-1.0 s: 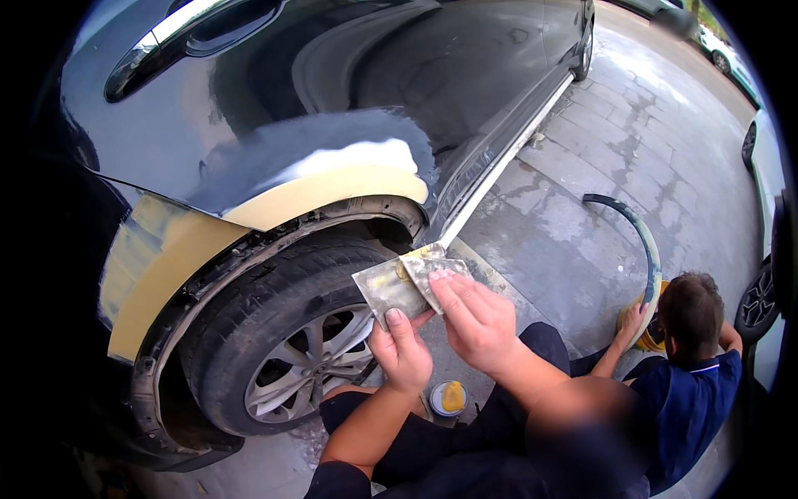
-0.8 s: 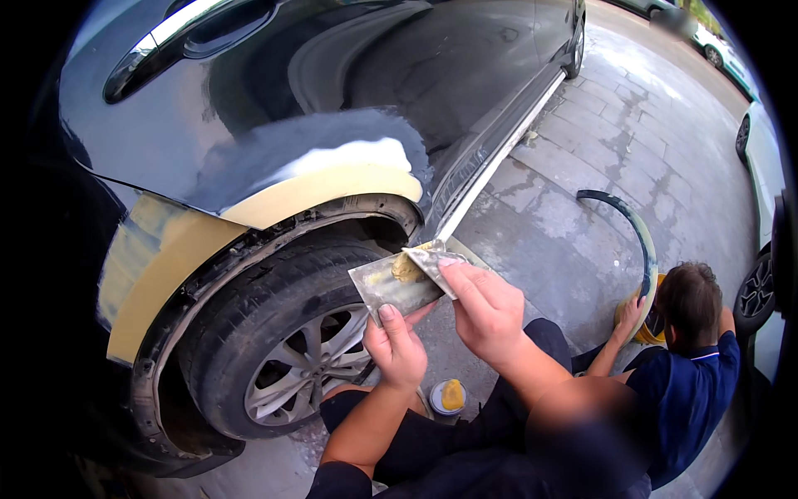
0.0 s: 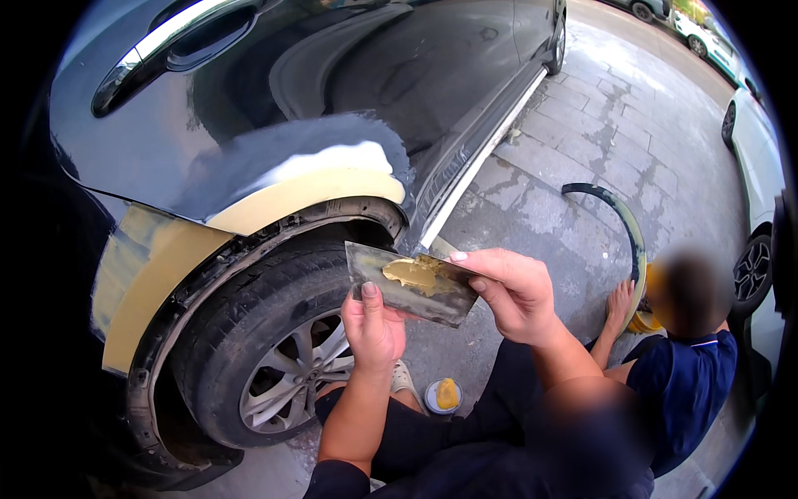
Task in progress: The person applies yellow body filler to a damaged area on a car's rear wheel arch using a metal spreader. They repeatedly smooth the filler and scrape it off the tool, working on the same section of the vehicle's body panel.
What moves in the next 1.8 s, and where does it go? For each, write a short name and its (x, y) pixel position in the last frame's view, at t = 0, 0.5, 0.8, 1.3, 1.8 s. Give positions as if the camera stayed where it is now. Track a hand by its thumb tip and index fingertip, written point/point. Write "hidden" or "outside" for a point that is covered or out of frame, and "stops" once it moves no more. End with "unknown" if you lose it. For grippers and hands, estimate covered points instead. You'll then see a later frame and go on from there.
metal putty spreader: (409, 283) (384, 287) (414, 296) (432, 286) (410, 272)
metal putty spreader: (449, 267) (459, 289) (461, 274) (474, 263) (454, 268)
left hand: (363, 285)/(383, 264) (362, 314)/(344, 270) (417, 315)/(411, 279) (392, 288)/(411, 274) (386, 295)/(408, 274)
right hand: (473, 281)/(458, 258) (481, 271)/(467, 269) (479, 258)/(461, 248) (490, 271)/(477, 253) (475, 296)/(467, 268)

